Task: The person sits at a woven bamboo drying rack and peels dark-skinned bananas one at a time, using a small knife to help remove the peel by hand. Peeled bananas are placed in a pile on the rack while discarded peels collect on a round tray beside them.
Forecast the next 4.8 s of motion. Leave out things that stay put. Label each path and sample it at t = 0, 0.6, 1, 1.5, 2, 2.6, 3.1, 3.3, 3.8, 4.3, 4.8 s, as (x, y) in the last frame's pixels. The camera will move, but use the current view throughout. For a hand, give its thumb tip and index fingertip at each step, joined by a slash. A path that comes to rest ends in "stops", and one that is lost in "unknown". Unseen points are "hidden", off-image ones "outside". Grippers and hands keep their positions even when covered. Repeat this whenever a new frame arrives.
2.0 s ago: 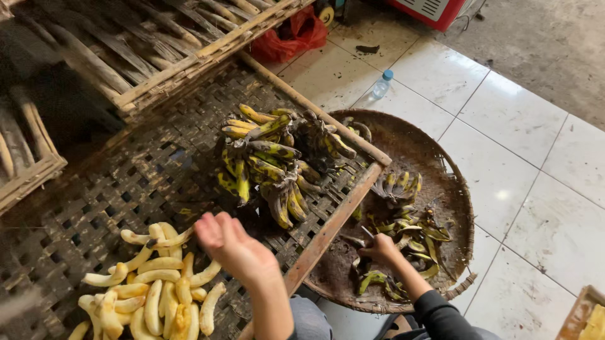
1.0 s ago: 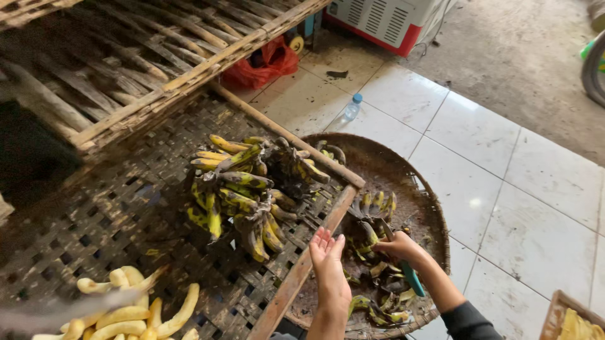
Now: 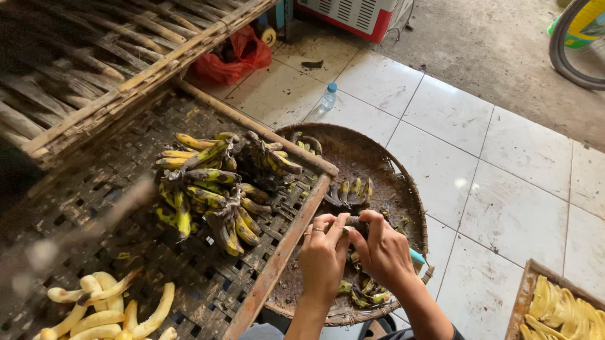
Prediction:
small knife with teal handle: (414, 255) (406, 265) (393, 264) (374, 262) (355, 260) (368, 265) (351, 258) (346, 256) (388, 258) (377, 247) (401, 261)
dark green-yellow banana: (352, 223) (320, 218) (320, 219) (327, 219) (336, 219) (347, 221) (126, 278) (113, 303) stops
small blackened banana: hidden hidden hidden hidden hidden hidden hidden hidden (368, 224) (340, 220) (359, 224)
left hand: (349, 232)/(346, 214) (314, 225)/(308, 199) (322, 218)/(311, 197) (319, 216)/(316, 203) (335, 219)/(329, 205) (357, 223)/(341, 202) (139, 270)/(89, 285) (153, 271)/(106, 284) (322, 229)/(311, 221) (347, 221)/(349, 222) (357, 227)/(358, 226)
right hand: (352, 231)/(364, 217) (367, 217)/(369, 234) (334, 229)/(339, 219) (339, 222)/(343, 219) (357, 209)/(345, 215) (382, 205)/(364, 207) (342, 233)/(344, 219) (309, 230)/(301, 213) (345, 232)/(345, 241) (349, 238)/(353, 229) (366, 239)/(370, 248)

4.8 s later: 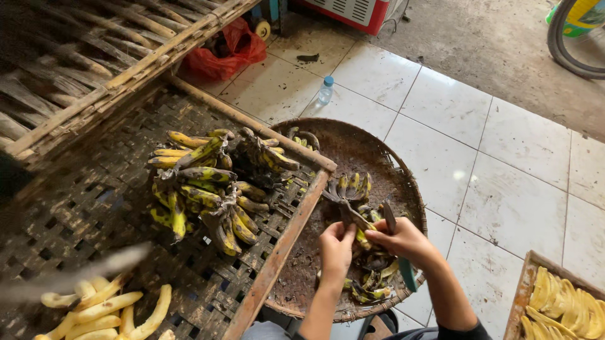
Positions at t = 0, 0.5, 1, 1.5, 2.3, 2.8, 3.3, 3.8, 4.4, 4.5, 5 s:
small knife with teal handle: (401, 257) (392, 247) (383, 237) (374, 227) (387, 256) (389, 260) (391, 263) (393, 267) (389, 259) (394, 267) hidden
small bunch of dark bananas: (349, 188) (349, 188) (344, 184) (322, 236) (367, 246) stops
yellow banana with dark patches: hidden hidden hidden (316, 225) (355, 209) (348, 210) (343, 209) (354, 216) (328, 204) (325, 202) (327, 207)
left hand: (356, 223)/(357, 222) (379, 271)/(354, 243) (369, 238)/(344, 213) (361, 232)/(351, 220) (356, 220)/(347, 197) (355, 221)/(355, 201) (346, 227)/(353, 215) (344, 221)/(351, 206) (337, 207)/(324, 193) (326, 202)/(315, 188) (318, 198)/(325, 188)
right hand: (365, 235)/(370, 244) (350, 188)/(361, 186) (346, 179)/(354, 165) (351, 227)/(349, 214) (381, 202)/(367, 193) (379, 199)/(371, 197) (358, 185)/(351, 177) (367, 187)/(357, 203) (357, 196)/(360, 227) (351, 210)/(360, 244) (337, 207)/(341, 204)

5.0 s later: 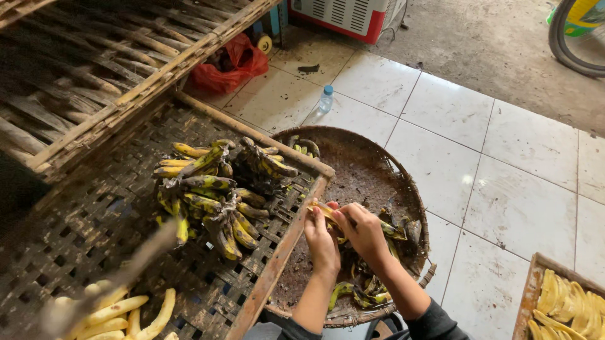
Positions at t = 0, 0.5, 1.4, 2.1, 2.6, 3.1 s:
small knife with teal handle: hidden hidden (399, 236) (360, 231) (363, 250) hidden
small bunch of dark bananas: (348, 243) (348, 243) (348, 243) (312, 224) hidden hidden
yellow banana with dark patches: (324, 212) (327, 220) (277, 208) (133, 323) stops
banana peel with pale inside: hidden hidden (374, 202) (353, 264) stops
left hand: (315, 203)/(322, 193) (307, 206)/(317, 192) (279, 206)/(268, 197) (151, 254)/(128, 250) (348, 238)/(334, 209) (348, 228)/(343, 211)
right hand: (334, 211)/(338, 209) (338, 213)/(340, 211) (382, 189)/(376, 200) (371, 192)/(378, 194) (348, 203)/(341, 207) (371, 215)/(361, 209)

